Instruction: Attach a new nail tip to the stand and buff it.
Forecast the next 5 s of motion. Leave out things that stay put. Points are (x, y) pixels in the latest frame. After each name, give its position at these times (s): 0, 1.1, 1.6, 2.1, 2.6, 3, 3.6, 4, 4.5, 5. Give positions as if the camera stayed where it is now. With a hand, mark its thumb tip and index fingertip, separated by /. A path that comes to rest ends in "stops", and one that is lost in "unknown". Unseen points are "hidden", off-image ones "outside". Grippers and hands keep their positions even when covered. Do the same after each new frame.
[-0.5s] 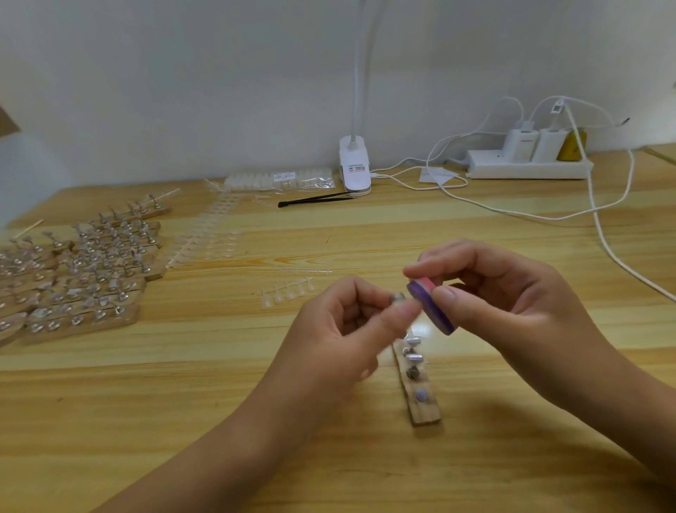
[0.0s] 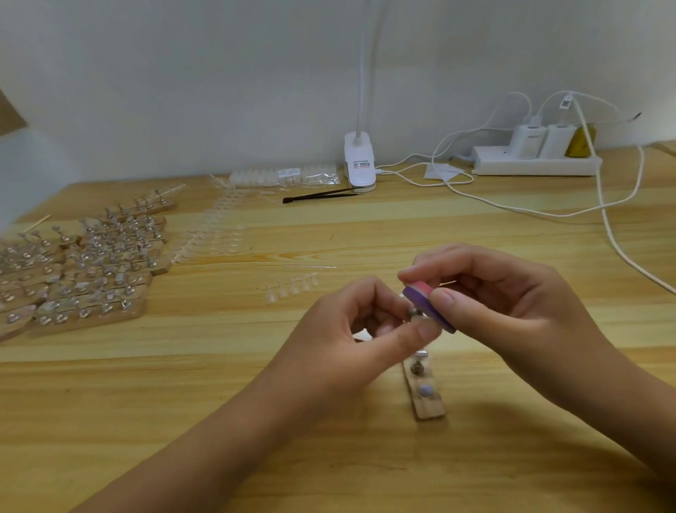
purple and pink nail buffer: (428, 307) (440, 276) (437, 288) (441, 298) (455, 330) (463, 382) (472, 352) (438, 264) (410, 284) (417, 279)
metal nail stand with clear tip: (416, 314) hidden hidden hidden (432, 325) (432, 382) (419, 391) stops
left hand: (446, 333)/(414, 326) (413, 291)/(390, 306) (416, 299)/(399, 317) (405, 284)/(405, 301) (392, 265)/(400, 307) (393, 333)/(376, 316) (388, 318)/(385, 299) (411, 312)/(402, 313) (408, 314)/(399, 310) (405, 315)/(407, 302)
right hand: (430, 301)/(407, 281) (451, 277)/(444, 247) (434, 281)/(424, 262) (431, 287)/(413, 265) (437, 339)/(429, 325) (442, 407)/(435, 386) (476, 394)/(462, 341) (434, 271)/(423, 259) (408, 285)/(395, 267) (421, 285)/(407, 257)

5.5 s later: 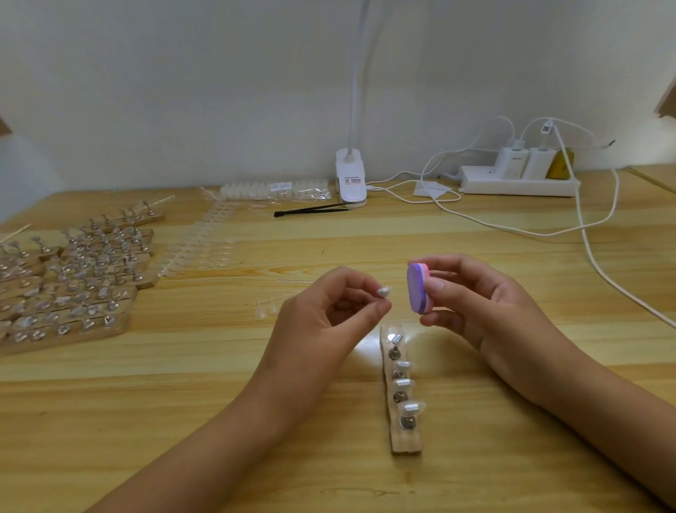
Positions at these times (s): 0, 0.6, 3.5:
purple and pink nail buffer: (418, 288) (414, 299) (437, 321)
metal nail stand with clear tip: (382, 294) (398, 306) (385, 330)
metal nail stand with clear tip: (395, 349) (395, 349) (360, 287)
left hand: (389, 307)/(387, 299) (397, 317)/(399, 315) (376, 297)/(375, 292)
right hand: (423, 288)/(408, 265) (426, 295)/(407, 273) (450, 273)/(428, 222)

